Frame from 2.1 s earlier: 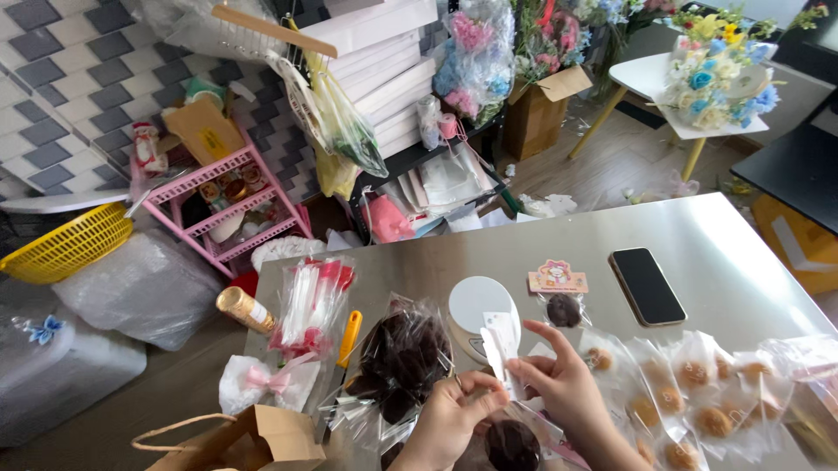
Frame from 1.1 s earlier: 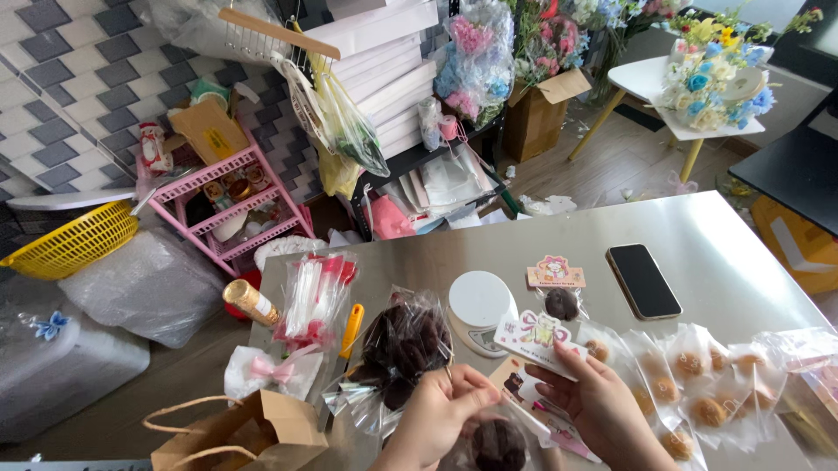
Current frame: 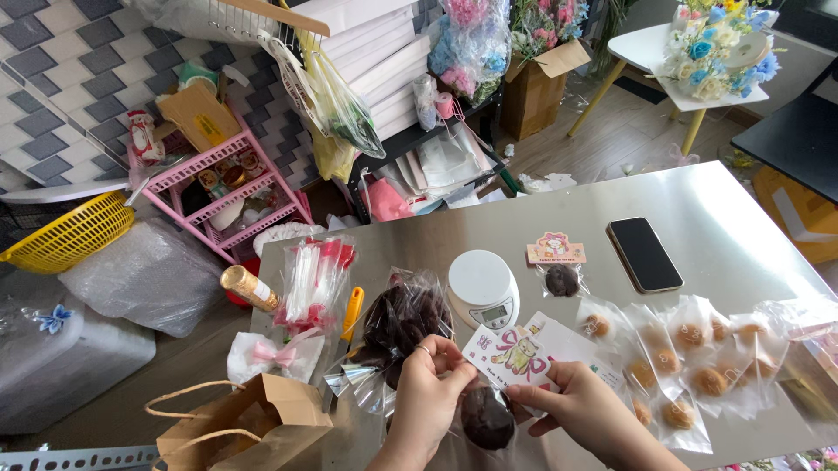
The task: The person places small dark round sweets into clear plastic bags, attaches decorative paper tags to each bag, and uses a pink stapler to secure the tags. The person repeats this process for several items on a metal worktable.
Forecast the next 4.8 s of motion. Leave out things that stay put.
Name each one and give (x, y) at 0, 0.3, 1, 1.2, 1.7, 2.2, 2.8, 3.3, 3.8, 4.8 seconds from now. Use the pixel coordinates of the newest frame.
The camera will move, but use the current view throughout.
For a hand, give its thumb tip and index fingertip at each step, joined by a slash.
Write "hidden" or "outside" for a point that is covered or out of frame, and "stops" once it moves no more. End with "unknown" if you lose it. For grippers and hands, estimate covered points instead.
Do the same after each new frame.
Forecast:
dark round sweet in clear bag: (487, 416) (497, 406) (487, 397) (495, 401) (498, 392) (505, 404) (504, 425) (511, 395) (503, 382) (510, 392)
paper tag with yellow cat and pink bow: (513, 357) (519, 349) (500, 343) (501, 343) (494, 333) (494, 340) (478, 363) (500, 337) (487, 329) (494, 339)
left hand: (471, 361)/(464, 354) (476, 381)/(480, 367) (467, 348)/(477, 344) (478, 354)/(491, 349) (471, 347)/(482, 334) (468, 352)/(487, 346) (462, 370)/(474, 350) (478, 353)/(491, 346) (475, 341)/(492, 340) (487, 365)/(496, 352)
right hand: (513, 383)/(517, 400) (522, 377)/(525, 391) (512, 361)/(520, 378) (515, 362)/(522, 377) (521, 356)/(518, 369) (535, 373)/(525, 360) (530, 380)/(532, 361) (535, 342)/(535, 359) (521, 333)/(515, 341) (529, 341)/(539, 363)

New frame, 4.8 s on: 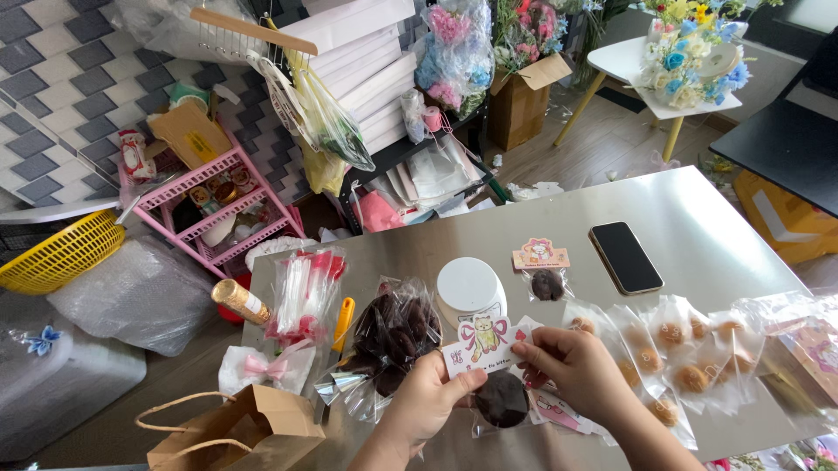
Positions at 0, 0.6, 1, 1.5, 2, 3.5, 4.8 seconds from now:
dark round sweet in clear bag: (501, 399) (486, 406) (486, 405) (492, 409) (456, 421) (465, 399) (494, 307)
paper tag with yellow cat and pink bow: (484, 347) (475, 352) (480, 351) (482, 356) (447, 354) (477, 351) (467, 315)
pink and black stapler: hidden hidden hidden hidden hidden (522, 373) (497, 401)
left hand: (479, 373)/(487, 359) (467, 361)/(480, 366) (474, 372)/(477, 366) (479, 373)/(485, 368) (447, 369)/(458, 357) (474, 366)/(476, 363) (481, 333)/(484, 323)
right hand: (519, 348)/(529, 370) (507, 361)/(510, 378) (510, 363)/(517, 383) (513, 370)/(518, 386) (526, 409)/(533, 358) (502, 386)/(504, 369) (505, 406)/(497, 380)

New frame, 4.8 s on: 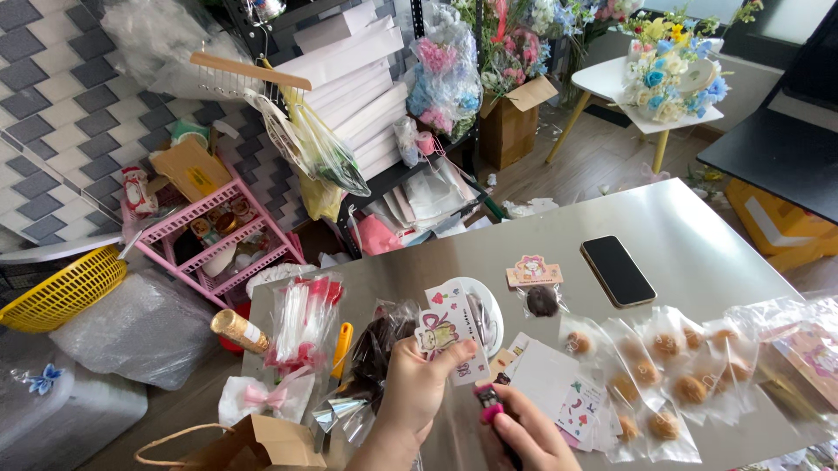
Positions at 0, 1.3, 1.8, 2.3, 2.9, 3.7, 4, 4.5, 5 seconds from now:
dark round sweet in clear bag: (479, 321) hidden (564, 304) (579, 294) stops
paper tag with yellow cat and pink bow: (452, 330) (451, 317) (552, 276) (563, 268) stops
pink and black stapler: (494, 413) (495, 411) hidden hidden (487, 404) (467, 377) (478, 367) (499, 356) (510, 351)
dark round sweet in clear bag: hidden hidden hidden hidden hidden (424, 402) (441, 413) (446, 396) (456, 392)
left hand: (470, 347)/(472, 336) (463, 333)/(457, 335) (550, 295)/(542, 284) (521, 240)/(514, 236) (325, 389)/(328, 366) (358, 395)/(354, 376) (392, 389)/(401, 373) (414, 363)/(433, 368) (422, 350)/(440, 359)

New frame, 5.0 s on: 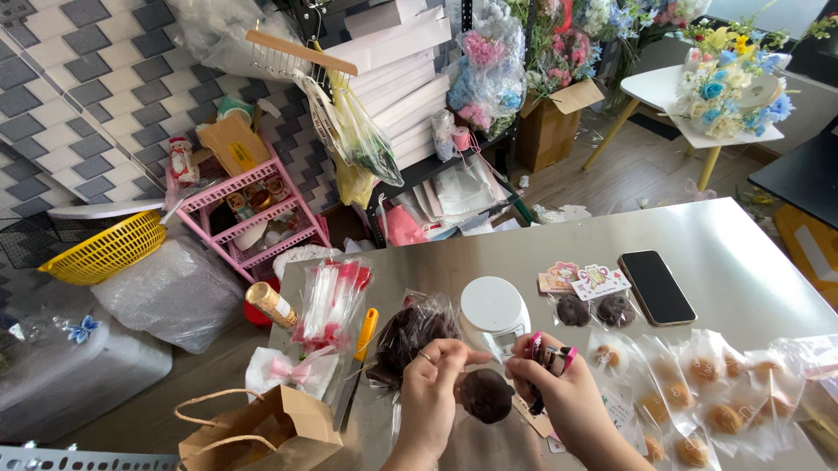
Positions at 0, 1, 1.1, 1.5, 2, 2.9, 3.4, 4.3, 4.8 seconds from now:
pink and black stapler: (547, 360) (521, 447) stops
dark round sweet in clear bag: (486, 394) (489, 412) (496, 418) (500, 422) (505, 428) (501, 426) (486, 424) (500, 423) (507, 426)
paper tag with black cat and pink bow: (570, 368) (570, 368) (570, 368) (570, 368) (570, 368) (570, 368) (551, 385) (548, 366) (543, 378)
left hand: (455, 347)/(472, 358) (469, 367)/(477, 365) (475, 368)/(483, 366) (474, 366)/(482, 363) (466, 366)/(481, 371) (485, 373)/(491, 376) (475, 376)/(480, 380) (496, 362)/(501, 359) (509, 375)/(512, 377)
right hand: (514, 360)/(514, 360) (533, 380)/(518, 370) (526, 372)/(514, 359) (533, 382)/(526, 373) (537, 385)/(523, 386) (530, 377)/(531, 376) (553, 432)/(563, 350) (577, 394)/(548, 329) (542, 407)/(534, 345)

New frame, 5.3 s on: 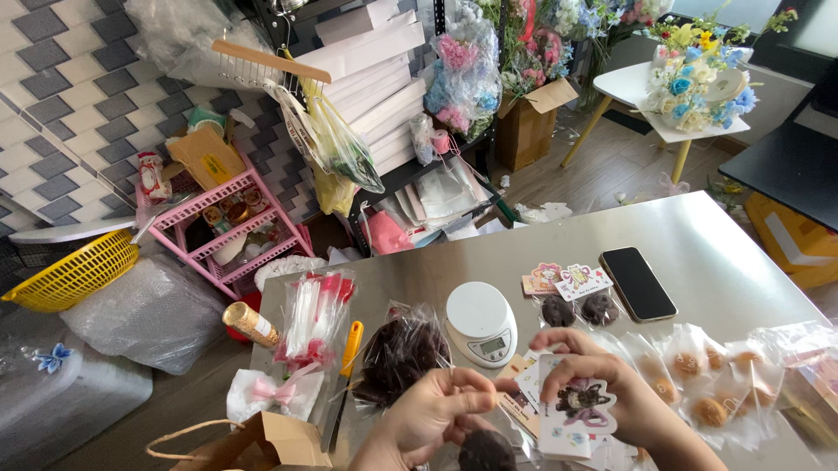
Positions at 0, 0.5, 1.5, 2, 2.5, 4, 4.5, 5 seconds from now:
dark round sweet in clear bag: (487, 451) (498, 457) (479, 423) (485, 414) (487, 416) (499, 398) (503, 402) (497, 404)
paper tag with black cat and pink bow: (574, 407) (564, 412) (515, 370) (517, 371) (513, 370) (497, 348) (497, 351) (491, 353)
left hand: (486, 392)/(489, 395) (515, 408)/(519, 405) (468, 368)/(471, 365) (480, 385)/(478, 373) (470, 381)/(466, 367) (493, 396)/(502, 383) (482, 379)/(489, 368) (478, 359)/(484, 361)
right hand: (555, 419)/(551, 405) (540, 430)/(526, 389) (514, 395)/(511, 396) (519, 390)/(521, 397) (512, 391)/(516, 398) (520, 354)/(521, 367) (518, 356)/(524, 372) (514, 359)/(516, 373)

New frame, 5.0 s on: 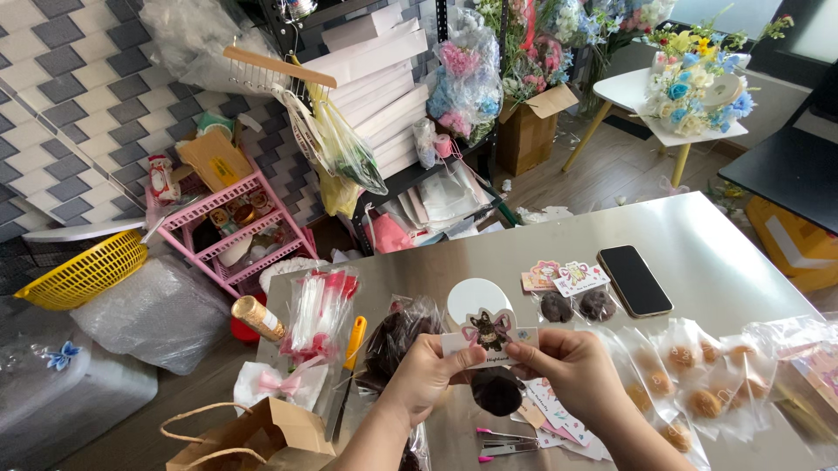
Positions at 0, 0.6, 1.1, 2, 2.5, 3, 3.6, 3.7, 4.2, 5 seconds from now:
pink and black stapler: (507, 445) (507, 445) (517, 402) (530, 378) (526, 373) (553, 350) (553, 295) (555, 336) (500, 388) (502, 389)
dark round sweet in clear bag: (496, 391) (479, 396) (465, 411) (466, 391) (467, 397) (474, 404) (502, 343) (495, 324) (508, 313) (504, 323)
paper tag with black cat and pink bow: (490, 340) (466, 343) (447, 351) (481, 365) (479, 362) (469, 354) (463, 321) (453, 319) (468, 321) (468, 336)
left hand: (477, 347)/(484, 350) (465, 357)/(471, 351) (447, 365)/(457, 351) (468, 372)/(468, 359) (470, 372)/(471, 362) (464, 369)/(469, 373) (472, 360)/(466, 356) (470, 345)/(467, 343) (488, 340)/(490, 342) (483, 342)/(488, 352)
right hand: (513, 348)/(514, 362) (523, 400)/(519, 385) (515, 418)/(517, 391) (513, 399)/(505, 349) (510, 390)/(508, 359) (516, 370)/(523, 353) (530, 313)/(532, 318) (538, 332)/(528, 346) (496, 381)/(484, 381) (495, 380)/(485, 393)

